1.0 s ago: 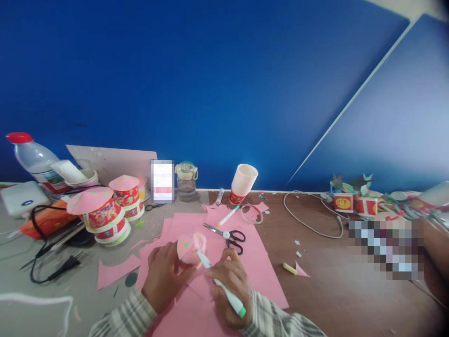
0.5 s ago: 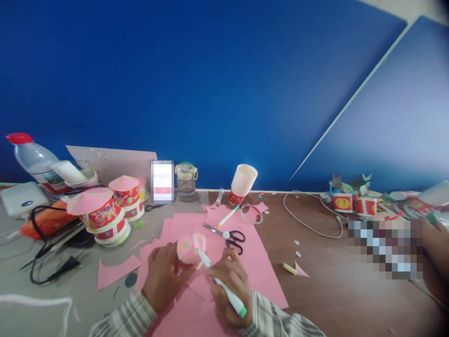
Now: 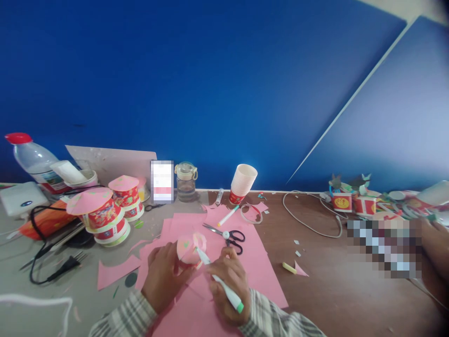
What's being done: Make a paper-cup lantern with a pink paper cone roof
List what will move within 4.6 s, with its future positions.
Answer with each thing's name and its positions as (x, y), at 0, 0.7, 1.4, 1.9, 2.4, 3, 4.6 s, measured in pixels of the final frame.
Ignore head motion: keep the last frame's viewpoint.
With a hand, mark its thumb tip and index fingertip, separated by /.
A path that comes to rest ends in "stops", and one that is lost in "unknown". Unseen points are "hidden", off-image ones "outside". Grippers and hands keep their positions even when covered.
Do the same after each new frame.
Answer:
white marker with green end: (221, 284) (227, 239) (214, 235) stops
left hand: (195, 266)/(185, 258) (194, 267)/(185, 258) (196, 267)/(187, 251) (192, 267)/(186, 242) (176, 241)/(177, 248) (180, 243)/(176, 252) (178, 251)/(177, 256)
right hand: (211, 283)/(204, 272) (220, 235)/(216, 229) (203, 238)/(204, 231) (203, 236)/(206, 229) (202, 236)/(204, 229) (201, 238)/(205, 229) (208, 236)/(206, 230)

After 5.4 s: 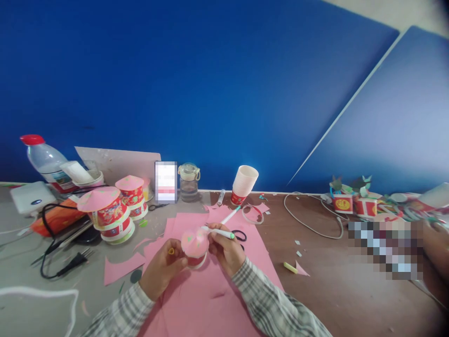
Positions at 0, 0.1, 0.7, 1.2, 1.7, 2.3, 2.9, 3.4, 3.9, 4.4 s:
white marker with green end: (220, 232) (224, 230) (227, 232) (218, 279) (217, 275) (218, 274) (216, 272) (218, 275) stops
left hand: (189, 259)/(183, 250) (192, 263)/(185, 242) (198, 257)/(188, 243) (194, 257)/(182, 237) (191, 259)/(185, 245) stops
right hand: (212, 234)/(211, 227) (216, 231)/(216, 225) (223, 230)/(219, 221) (213, 288)/(201, 269) (212, 278)/(201, 265) (209, 275)/(200, 265) (208, 275)/(200, 264) (208, 274)/(200, 266) stops

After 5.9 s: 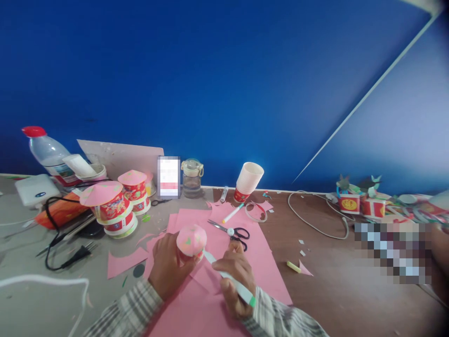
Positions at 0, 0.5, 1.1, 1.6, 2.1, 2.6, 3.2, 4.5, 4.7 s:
white marker with green end: (229, 278) (226, 278) (227, 278) (227, 279) (225, 280) (227, 279) (230, 269) stops
right hand: (226, 281)/(213, 270) (218, 275)/(209, 268) (220, 277)/(209, 268) (220, 279)/(209, 268) (217, 276)/(207, 270) (219, 278)/(209, 269) (224, 270)/(215, 260) (220, 266)/(213, 260) (219, 266)/(212, 260)

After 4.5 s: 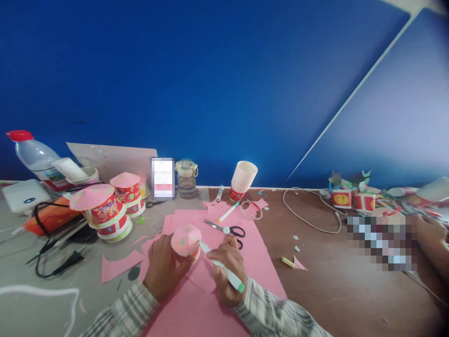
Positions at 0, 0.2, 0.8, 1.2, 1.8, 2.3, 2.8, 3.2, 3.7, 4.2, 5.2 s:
white marker with green end: (222, 267) (221, 268) (223, 274) (224, 274) (218, 284) (219, 286) (218, 286) (218, 285) (219, 285) (217, 289) (211, 295)
left hand: (192, 254)/(183, 244) (194, 255)/(183, 245) (192, 254)/(182, 248) (192, 254)/(181, 243) (187, 256)/(184, 247) (193, 261)/(184, 235) (189, 259)/(184, 245) (189, 258)/(183, 245) (189, 258)/(183, 243) (189, 257)/(182, 242) (188, 256)/(182, 246)
right hand: (214, 265)/(207, 259) (214, 265)/(207, 259) (215, 274)/(206, 265) (215, 273)/(207, 266) (208, 284)/(200, 274) (211, 289)/(202, 277) (208, 289)/(200, 277) (208, 286)/(201, 276) (208, 285)/(201, 273) (206, 285)/(200, 277) (199, 301)/(193, 285)

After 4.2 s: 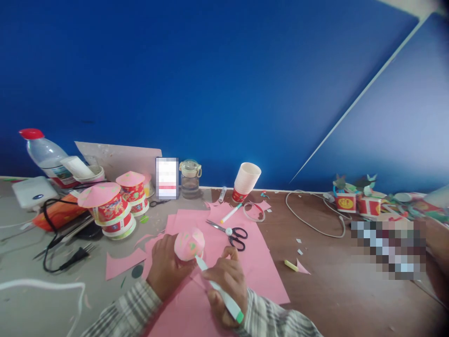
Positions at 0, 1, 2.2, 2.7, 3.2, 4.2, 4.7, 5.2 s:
right hand: (210, 285)/(204, 276) (203, 300)/(196, 284) (201, 295)/(197, 283) (206, 298)/(199, 283) (209, 291)/(203, 280) (207, 289)/(202, 279) (207, 288)/(202, 279) (210, 297)/(202, 279)

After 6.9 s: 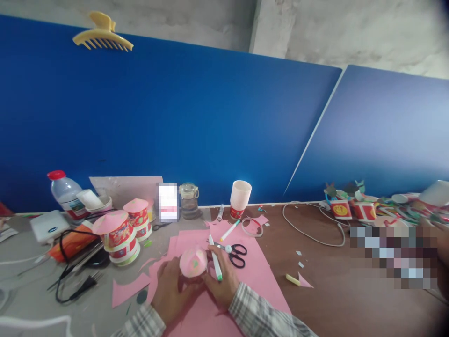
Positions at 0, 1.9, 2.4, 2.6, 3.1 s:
red paper-cup lantern with pink cone roof: (194, 264) (191, 257) stops
white marker with green end: (215, 259) (218, 265) (213, 279) (213, 282) (219, 289)
left hand: (201, 283)/(192, 264) (180, 270)/(182, 252) (190, 275)/(188, 256) unknown
right hand: (205, 271)/(208, 249) (208, 274)/(209, 257) (206, 285)/(201, 271) (205, 287)/(201, 271) (212, 302)/(206, 273)

